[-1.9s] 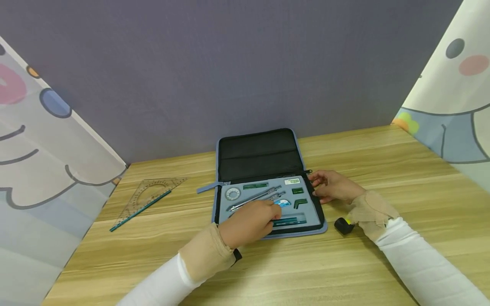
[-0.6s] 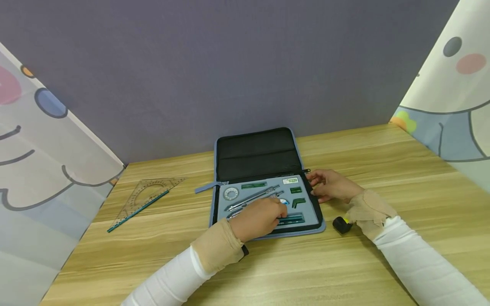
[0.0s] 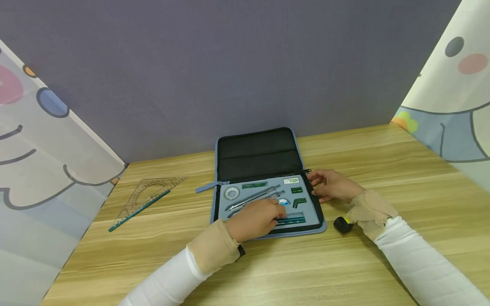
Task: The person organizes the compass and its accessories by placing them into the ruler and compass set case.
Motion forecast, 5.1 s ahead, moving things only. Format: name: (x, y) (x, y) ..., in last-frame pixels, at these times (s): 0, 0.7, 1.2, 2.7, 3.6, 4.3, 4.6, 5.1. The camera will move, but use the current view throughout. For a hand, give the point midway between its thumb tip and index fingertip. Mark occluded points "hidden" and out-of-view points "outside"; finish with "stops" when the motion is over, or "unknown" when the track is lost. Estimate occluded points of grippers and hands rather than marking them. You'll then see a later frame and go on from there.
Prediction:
teal pencil: (140, 211) (140, 211) (140, 211) (140, 210) (143, 207) (145, 211) (146, 211) (151, 212)
left hand: (282, 225) (246, 217) (220, 211) (155, 205) (138, 210) (138, 214) (141, 215) (147, 216)

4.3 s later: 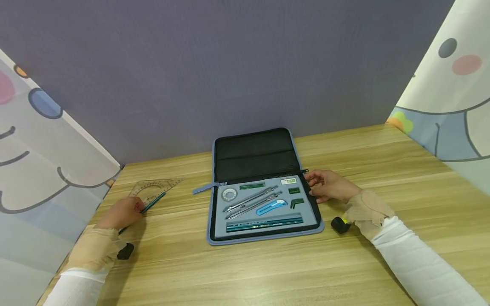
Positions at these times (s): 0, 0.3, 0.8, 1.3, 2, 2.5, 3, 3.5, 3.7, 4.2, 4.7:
teal pencil: (142, 213) (142, 213) (147, 214) (160, 209) (185, 207) (205, 205) (215, 207) (227, 210) (231, 210) (239, 212) (247, 215)
left hand: (134, 217) (138, 218) (143, 218) (155, 214) (179, 212) (191, 212) (201, 216) (211, 217) (215, 217) (226, 217) (238, 221)

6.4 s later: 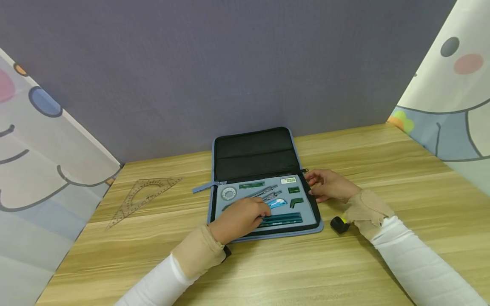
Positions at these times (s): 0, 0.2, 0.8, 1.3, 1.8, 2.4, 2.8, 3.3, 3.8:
left hand: (266, 222) (267, 222) (269, 223) (267, 222) (268, 221) (247, 214) (214, 207) (179, 199) (149, 197)

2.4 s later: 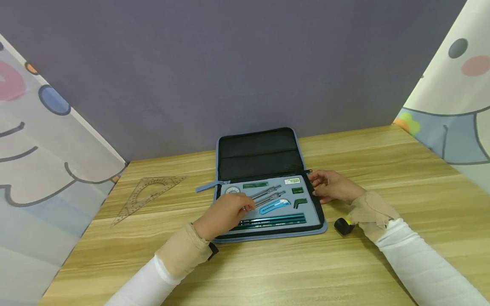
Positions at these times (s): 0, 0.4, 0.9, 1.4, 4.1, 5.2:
clear triangular set square: (149, 192) (149, 192) (149, 192) (149, 192) (147, 187) (165, 169)
left hand: (250, 214) (218, 206) (183, 197) (153, 195) (123, 191) (141, 171)

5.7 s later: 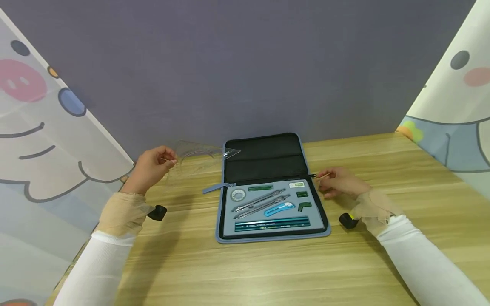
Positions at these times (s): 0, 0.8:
clear triangular set square: (196, 160) (217, 149)
left hand: (171, 161) (194, 151)
right hand: (321, 182) (312, 163)

